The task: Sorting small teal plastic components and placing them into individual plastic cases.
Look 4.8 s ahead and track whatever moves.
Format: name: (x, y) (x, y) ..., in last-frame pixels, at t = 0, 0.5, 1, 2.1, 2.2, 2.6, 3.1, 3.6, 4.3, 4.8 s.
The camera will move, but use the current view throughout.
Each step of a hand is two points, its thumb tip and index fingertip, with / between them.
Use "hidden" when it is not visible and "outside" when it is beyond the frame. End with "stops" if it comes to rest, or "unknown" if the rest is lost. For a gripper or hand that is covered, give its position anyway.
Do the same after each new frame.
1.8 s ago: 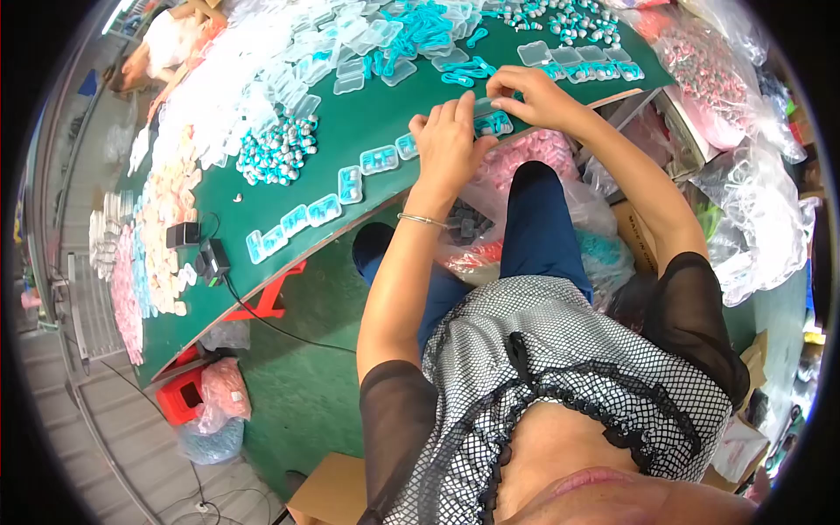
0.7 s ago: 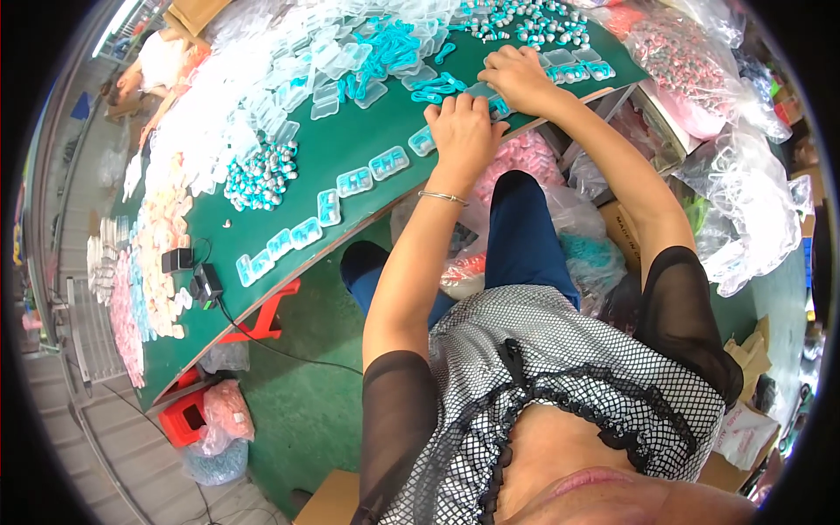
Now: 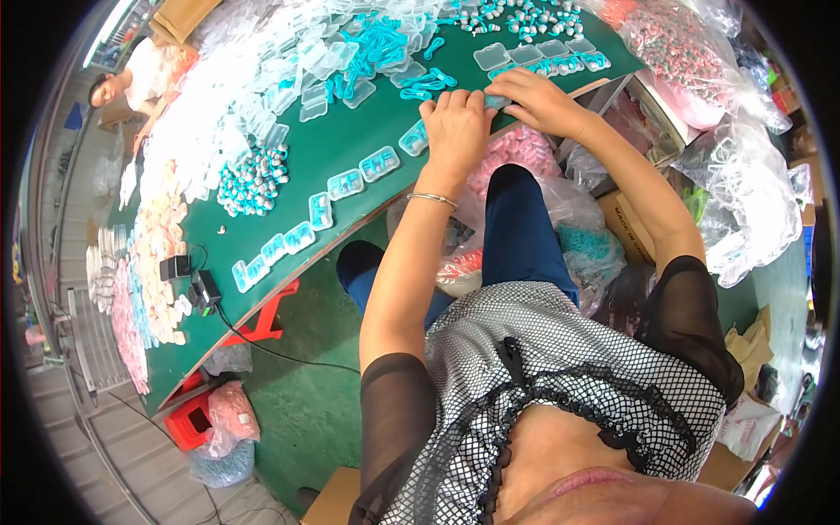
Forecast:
filled clear plastic case: (495, 100) (464, 113) (432, 128) stops
filled clear plastic case: (499, 64) (499, 64) (508, 80) (505, 93) (499, 93) hidden hidden hidden hidden hidden
filled clear plastic case: (537, 64) (537, 64) (537, 64) (537, 64) (537, 64) (541, 62) (537, 72) (516, 81) (513, 85) (510, 85)
left hand: (490, 117)/(480, 95) (458, 128)/(454, 109) (506, 108)/(486, 72) (495, 105)/(490, 92) (486, 112)/(481, 95) (536, 92)/(521, 66) (526, 103)/(515, 79) (512, 116)/(501, 90) (511, 104)/(500, 90) (506, 105)/(501, 96)
right hand: (507, 111)/(492, 92) (487, 95)/(473, 79) (500, 56)/(495, 52) (507, 103)/(500, 87) (504, 101)/(495, 84) (544, 45)/(537, 39) (533, 65)/(525, 57) (527, 103)/(524, 94) (513, 78)/(504, 66) (521, 95)/(518, 85)

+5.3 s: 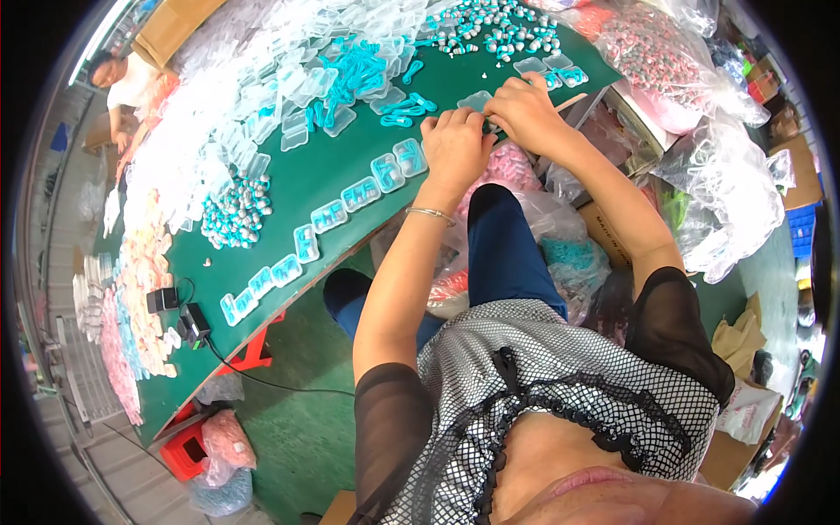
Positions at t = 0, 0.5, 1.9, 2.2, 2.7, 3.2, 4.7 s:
filled clear plastic case: (484, 113) (487, 117) (492, 114) (492, 113) (494, 118) (499, 120) (472, 134)
left hand: (491, 138)/(483, 119) (494, 138)/(481, 121) (491, 127)/(486, 117) (491, 129)/(483, 111) (492, 130)/(471, 93) (497, 139)/(483, 108) (459, 154)/(457, 130)
right hand: (494, 119)/(492, 114) (497, 117)/(493, 115) (508, 115)/(505, 108) (509, 111)/(502, 100) (500, 99)/(492, 89) (528, 121)/(517, 105) (545, 92)/(542, 72)

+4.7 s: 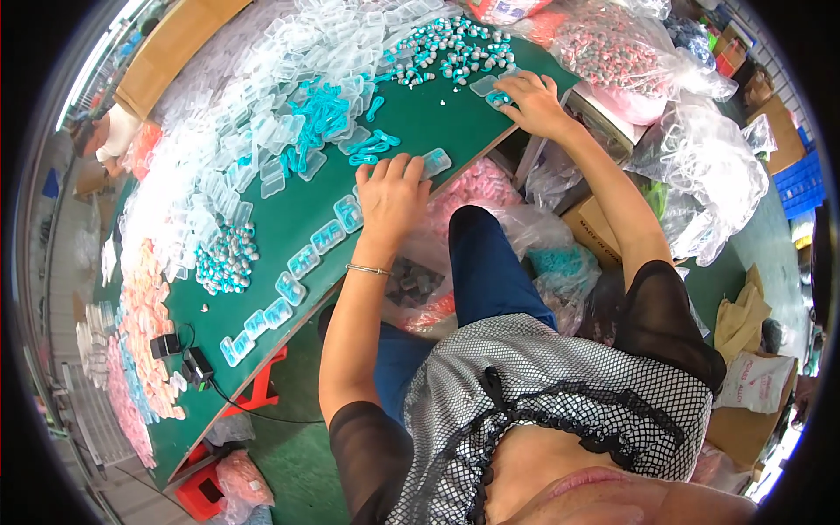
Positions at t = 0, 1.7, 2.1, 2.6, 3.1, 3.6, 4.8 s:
filled clear plastic case: (434, 163) hidden hidden hidden hidden hidden (418, 159)
filled clear plastic case: (495, 96) (480, 125) (477, 124) (481, 120) (477, 120) (464, 131) hidden
filled clear plastic case: (526, 85) (526, 85) (526, 85) (526, 85) (526, 85) (526, 85) (490, 114)
left hand: (426, 183)/(420, 160) (474, 145)/(462, 110) (473, 144)/(463, 112) (473, 141)/(468, 118) (469, 134)/(465, 123) (460, 141)/(455, 129) (485, 133)/(470, 117)
right hand: (505, 108)/(499, 88) (502, 127)/(493, 116) (507, 138)/(491, 115) (500, 140)/(494, 119) (496, 132)/(490, 109) (471, 137)/(463, 121) (504, 95)/(494, 88)

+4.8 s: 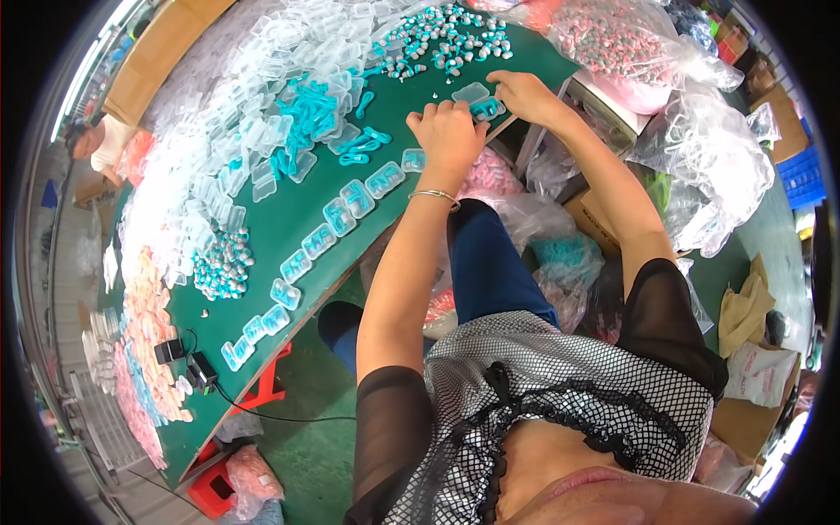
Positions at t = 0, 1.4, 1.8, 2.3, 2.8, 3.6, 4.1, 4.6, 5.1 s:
filled clear plastic case: (484, 106) (479, 112) (478, 112) (478, 112) (479, 113) (477, 115) (481, 115) (486, 128) (478, 152)
left hand: (480, 127)/(463, 111) (468, 127)/(457, 106) (467, 126)/(456, 104) (466, 127)/(456, 105) (466, 128)/(460, 111) (465, 130)/(462, 119) (470, 126)/(465, 104) (476, 141)/(471, 125) (472, 166)/(464, 146)
right hand: (499, 87)/(488, 79) (487, 97)/(487, 84) (490, 100)/(488, 88) (490, 101)/(487, 91) (493, 103)/(488, 94) (497, 116)/(487, 104) (492, 133)/(486, 113) (494, 135)/(490, 116) (487, 158)/(484, 136)

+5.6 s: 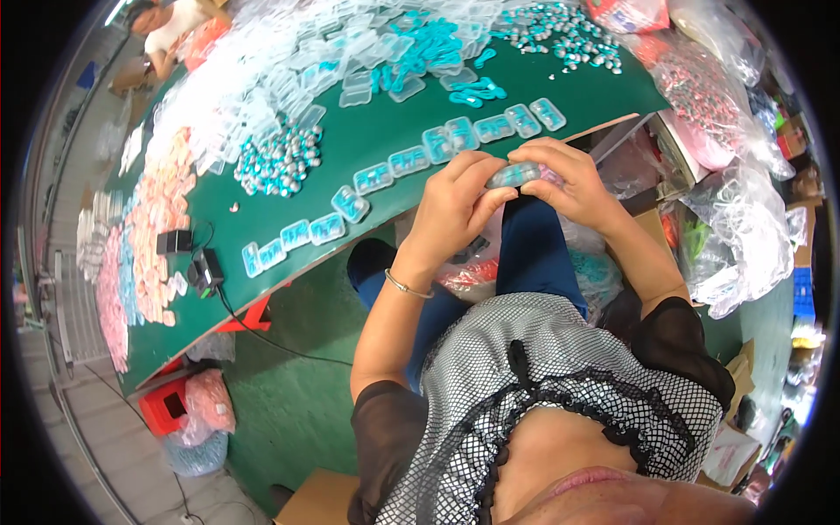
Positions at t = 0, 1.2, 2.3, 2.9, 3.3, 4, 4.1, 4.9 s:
filled clear plastic case: (438, 144) (438, 144) (438, 144) (441, 140) (450, 222) hidden hidden hidden
filled clear plastic case: (493, 127) (493, 127) (493, 127) (480, 129) (493, 193) hidden hidden hidden
filled clear plastic case: (522, 121) (522, 121) (518, 117) (497, 128) (506, 184) hidden hidden hidden
filled clear plastic case: (547, 114) (547, 113) (540, 112) (512, 128) (527, 182) hidden hidden hidden
filled clear plastic case: (516, 175) (393, 197) (430, 130) (438, 131) (434, 227) hidden hidden hidden
left hand: (515, 193)/(504, 166) (401, 203)/(388, 174) (442, 141)/(424, 107) (453, 153)/(440, 116) (465, 247)/(451, 194) (471, 265)/(466, 256) (472, 262)/(468, 257) (279, 278)/(254, 257)
right hand: (526, 185)/(520, 157) (538, 115)/(538, 91) (520, 109)/(527, 98) (506, 130)/(487, 105) (515, 202)/(496, 173) (470, 257)/(471, 252) (475, 252)/(472, 245) (467, 132)/(454, 106)

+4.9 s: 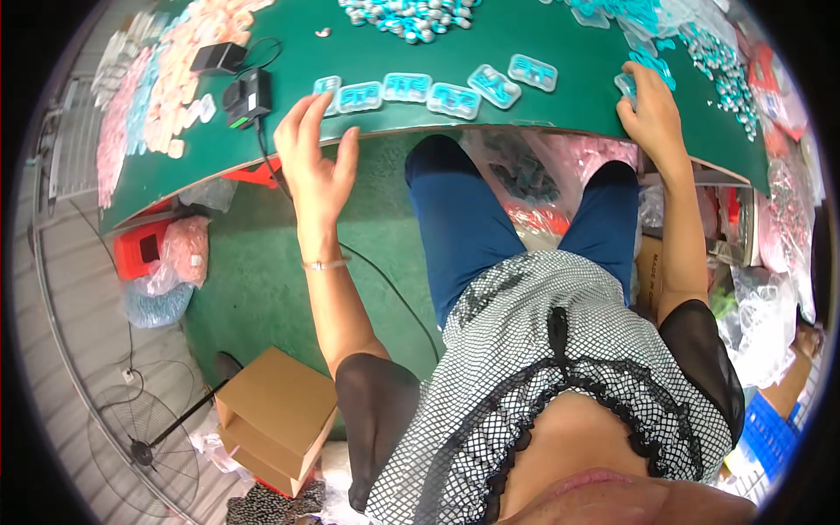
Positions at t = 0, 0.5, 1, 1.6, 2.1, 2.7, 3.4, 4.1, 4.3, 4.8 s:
filled clear plastic case: (327, 92) (346, 99) hidden hidden hidden hidden hidden hidden hidden hidden
filled clear plastic case: (358, 97) (366, 95) (372, 83) hidden hidden hidden hidden hidden hidden hidden
filled clear plastic case: (495, 87) (495, 87) (495, 87) (473, 74) hidden hidden hidden hidden hidden hidden
filled clear plastic case: (533, 72) (526, 61) (502, 81) hidden hidden hidden hidden hidden hidden hidden
filled clear plastic case: (626, 87) (548, 62) (514, 77) hidden hidden hidden hidden hidden hidden hidden
left hand: (356, 129)/(340, 91) (371, 109)/(357, 81) (383, 90)/(367, 68) (412, 105)/(400, 70) (439, 158)/(441, 128) (529, 174)/(527, 167) (541, 191)/(538, 181) (577, 107)/(579, 77) (578, 108)/(579, 77) (574, 102)/(574, 80)
right hand: (627, 93)/(629, 63) (539, 76)/(533, 45) (504, 86)/(497, 53) (490, 89)/(476, 51) (472, 114)/(437, 84) (529, 190)/(527, 162) (564, 212)/(556, 194) outside outside outside

